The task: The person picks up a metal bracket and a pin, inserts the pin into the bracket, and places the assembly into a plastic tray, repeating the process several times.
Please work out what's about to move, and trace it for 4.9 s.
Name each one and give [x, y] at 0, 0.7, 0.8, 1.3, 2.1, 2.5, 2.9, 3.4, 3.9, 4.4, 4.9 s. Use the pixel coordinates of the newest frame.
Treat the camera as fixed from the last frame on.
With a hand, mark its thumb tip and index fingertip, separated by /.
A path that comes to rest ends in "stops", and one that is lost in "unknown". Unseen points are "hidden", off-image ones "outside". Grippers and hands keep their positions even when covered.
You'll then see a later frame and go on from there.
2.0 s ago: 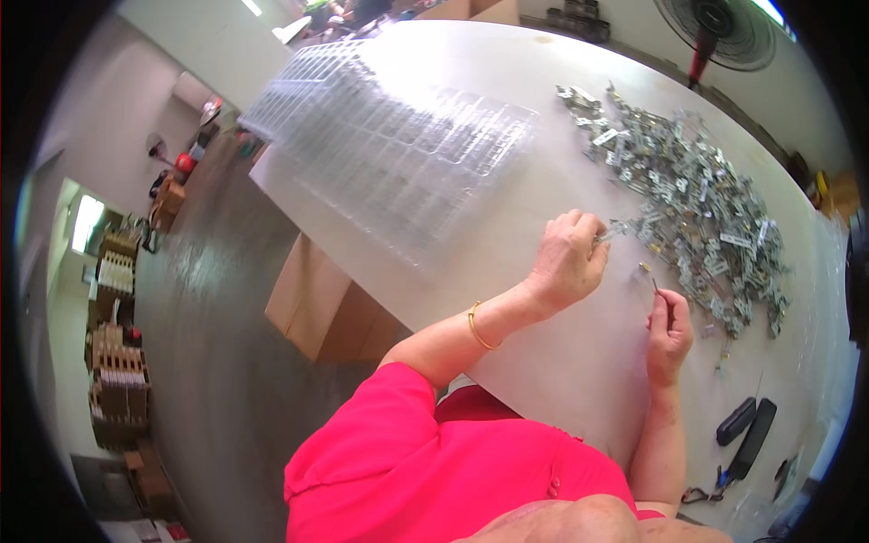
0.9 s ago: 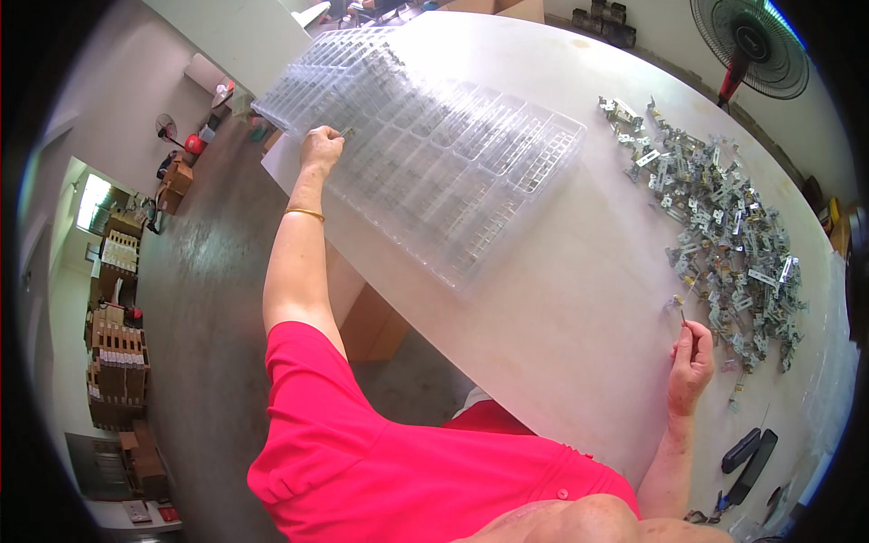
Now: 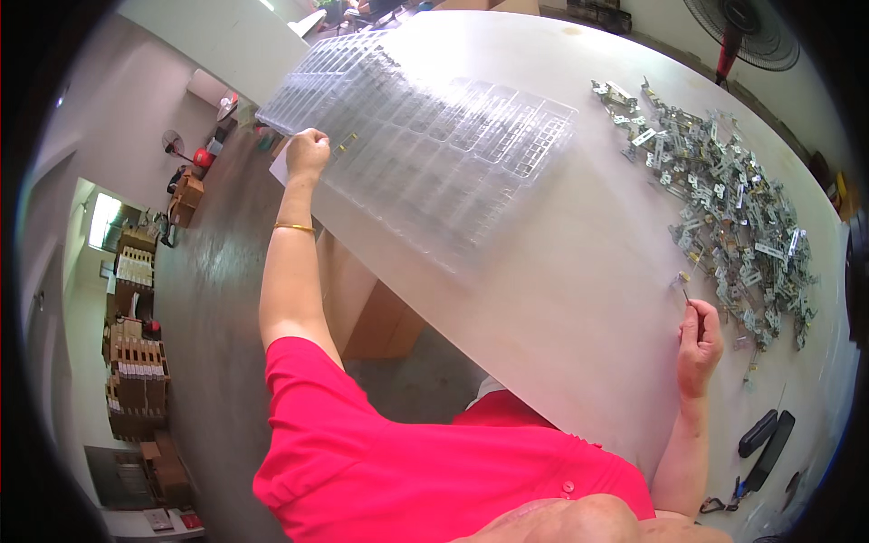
thin dark metal pin: [688, 301] [691, 300] [692, 301] [691, 299] [681, 301] [674, 316] [689, 309] [704, 303] [687, 299] [667, 274] [667, 283]
metal bracket with brass fitting: [680, 281] [680, 281] [680, 281] [680, 281] [680, 281] [681, 275] [683, 249] [650, 292] [663, 278] [651, 264] [657, 281]
left hand: [324, 137]/[323, 137] [340, 148]/[340, 145] [341, 149]/[341, 146] [338, 147]/[342, 143] [415, 113]/[411, 110] [682, 279]/[674, 264] [681, 262]/[671, 256] [636, 311]/[625, 302] [659, 283]/[654, 272] [650, 260]/[646, 267] [651, 275]/[646, 273]
right hand: [688, 310]/[686, 306] [692, 309]/[690, 305] [693, 309]/[690, 305] [692, 309]/[689, 305] [682, 309]/[683, 304] [677, 325]/[676, 322] [692, 319]/[686, 316] [706, 313]/[699, 310] [689, 312]/[686, 307] [670, 289]/[666, 285] [674, 293]/[672, 281]

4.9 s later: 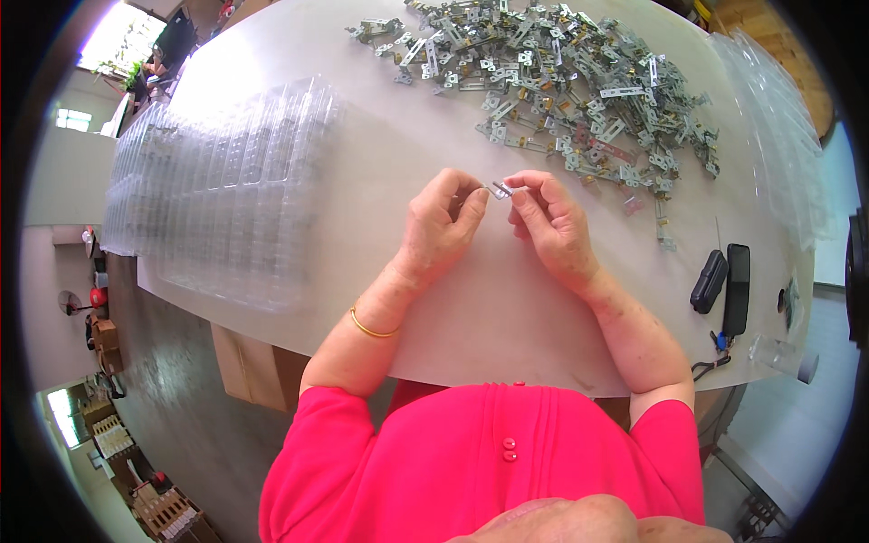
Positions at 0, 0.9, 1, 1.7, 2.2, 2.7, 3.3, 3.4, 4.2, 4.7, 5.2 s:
thin dark metal pin: [504, 190] [507, 184] [507, 185] [504, 192] [527, 186] [511, 198] [535, 181] [541, 179] [506, 191] [507, 193] [514, 206]
metal bracket with brass fitting: [494, 191] [483, 182] [484, 182] [501, 203] [520, 222] [485, 207] [486, 179] [478, 183] [481, 185] [480, 184] [492, 205]
left hand: [481, 191]/[475, 191] [464, 180]/[469, 189] [465, 180]/[470, 188] [485, 203]/[481, 204] [500, 222]/[495, 220] [470, 182]/[495, 185] [473, 184]/[491, 171] [469, 180]/[489, 183] [476, 189]/[482, 206] [474, 190]/[473, 199] [494, 212]/[485, 210]
right hand: [517, 196]/[510, 184] [515, 198]/[512, 196] [514, 198]/[512, 196] [526, 200]/[510, 195] [525, 195]/[518, 193] [521, 215]/[522, 208] [537, 186]/[530, 184] [542, 188]/[534, 186] [519, 207]/[516, 205] [517, 208]/[518, 205] [514, 212]/[510, 199]

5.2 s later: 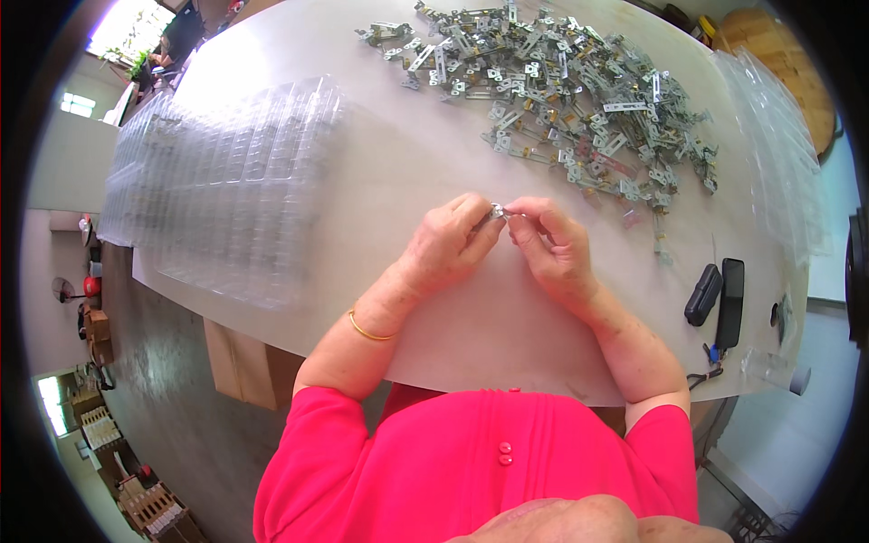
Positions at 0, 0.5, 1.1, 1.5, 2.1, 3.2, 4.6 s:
thin dark metal pin: [515, 214] [513, 197] [507, 199] [508, 210] [527, 189] [504, 198] [524, 191]
metal bracket with brass fitting: [493, 213] [482, 193] [500, 210] [497, 225] [500, 214] [494, 196] [398, 148]
left hand: [495, 220]/[486, 218] [475, 192]/[482, 212] [485, 212]/[481, 220] [499, 235]/[488, 229] [488, 223]/[489, 208] [490, 213]/[485, 194] [368, 172]/[361, 171]
right hand: [515, 221]/[512, 208] [518, 211]/[516, 208] [521, 207]/[513, 198] [517, 215]/[510, 206] [532, 199]/[526, 194] [516, 213]/[516, 207] [530, 202]/[524, 201]

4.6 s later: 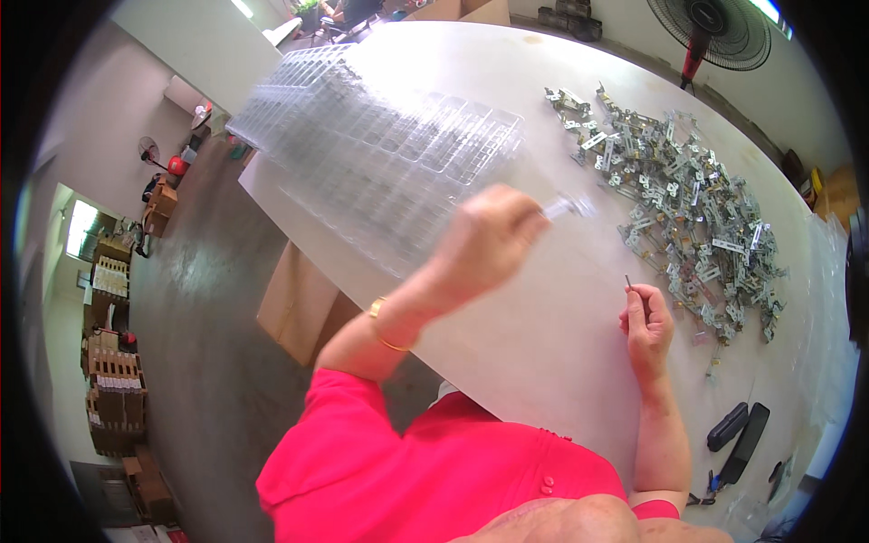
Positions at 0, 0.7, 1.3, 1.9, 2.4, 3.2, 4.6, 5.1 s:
thin dark metal pin: [630, 284] [627, 292] [627, 296] [612, 290] [596, 291] hidden [631, 275] [654, 279]
metal bracket with brass fitting: [566, 208] [345, 101] hidden hidden hidden hidden hidden hidden
metal bracket with brass fitting: hidden hidden hidden hidden [643, 184] [614, 251] [621, 276] [621, 286]
left hand: [537, 214]/[530, 210] [342, 107]/[334, 113] [348, 110]/[338, 115] [489, 57]/[489, 58] [632, 181]/[624, 174] [597, 257]/[593, 249] [598, 280]/[621, 264] [604, 289]/[622, 276]
right hand: [631, 295]/[627, 292] [631, 301]/[628, 299] [630, 307]/[629, 304] [616, 303]/[618, 299] [602, 305]/[605, 300] [599, 317]/[602, 311] [629, 290]/[633, 279] [644, 289]/[643, 288]

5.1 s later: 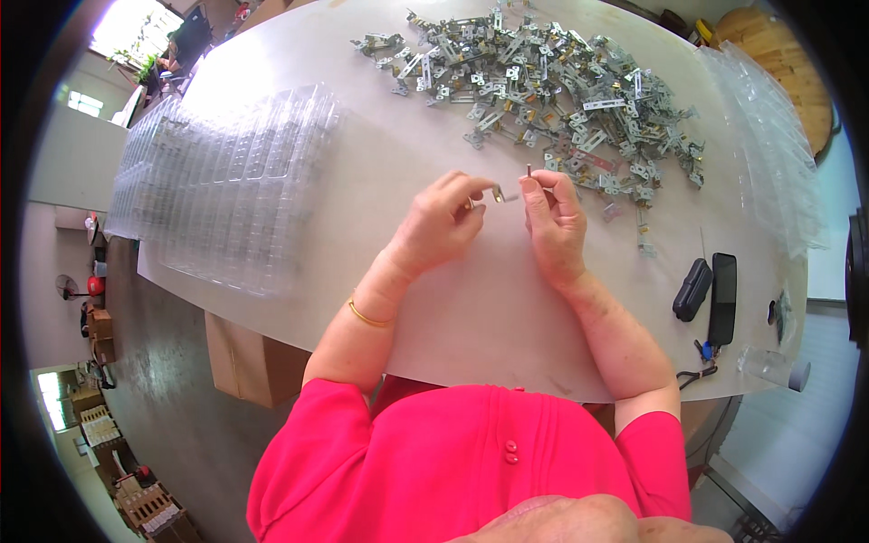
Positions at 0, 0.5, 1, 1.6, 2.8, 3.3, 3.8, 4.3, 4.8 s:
thin dark metal pin: [530, 172] [503, 180] [498, 179] [519, 192] [491, 192] [492, 193] [496, 200] [518, 180] [494, 188]
metal bracket with brass fitting: [494, 195] [478, 175] [491, 191] [486, 200] [476, 186] [474, 185] [478, 201] [484, 192] [474, 189]
left hand: [477, 206]/[490, 185] [468, 192]/[472, 170] [465, 202]/[482, 179] [472, 215]/[482, 195] [468, 185]/[473, 200] [466, 188]/[467, 198] [483, 207]/[472, 205] [477, 194]/[476, 207] [464, 187]/[468, 206]
right hand: [522, 188]/[521, 187] [507, 194]/[506, 197] [512, 195]/[497, 186] [518, 197]/[518, 194] [497, 205]/[496, 201] [496, 205]/[497, 201] [496, 207]/[498, 197] [511, 195]/[512, 190] [502, 198]/[498, 194]

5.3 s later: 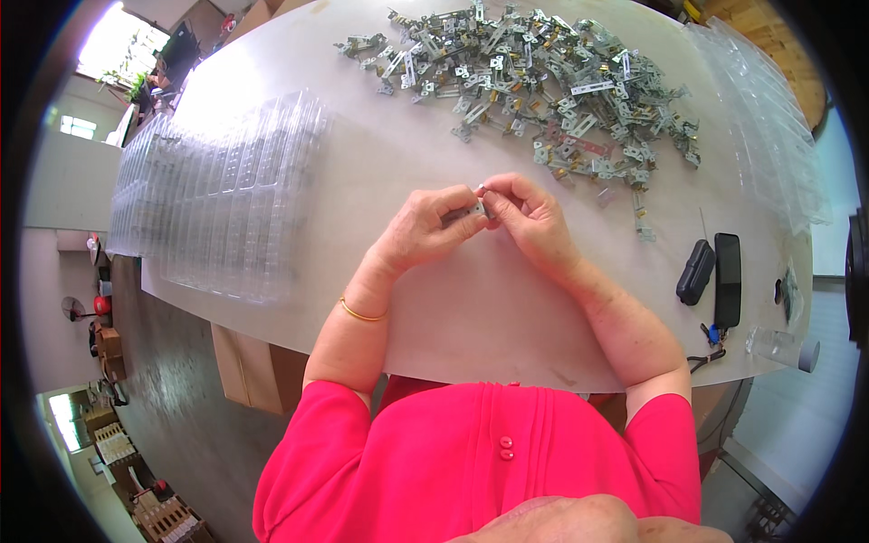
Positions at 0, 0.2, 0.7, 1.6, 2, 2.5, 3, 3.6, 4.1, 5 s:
thin dark metal pin: [482, 189] [499, 175] [501, 166] [482, 181] [484, 177] [500, 162] [523, 161] [500, 176] [494, 182] [466, 203]
metal bracket with brass fitting: [475, 209] [480, 198] [485, 191] [476, 170] [466, 166] [487, 187] [470, 164] [203, 181] [179, 237] hidden
left hand: [482, 217]/[472, 212] [479, 211]/[469, 206] [465, 204]/[481, 185] [475, 205]/[474, 160] [460, 192]/[462, 156] [470, 204]/[475, 178] [471, 181]/[460, 170] [200, 197]/[199, 193] [177, 237]/[175, 240] [206, 180]/[206, 174]
right hand: [490, 196]/[482, 188] [499, 185]/[492, 178] [506, 177]/[500, 168] [493, 201]/[490, 190] [499, 192]/[498, 186] [511, 174]/[505, 166] [525, 174]/[519, 163] [507, 184]/[501, 180] [504, 187]/[496, 180] [483, 205]/[480, 200]

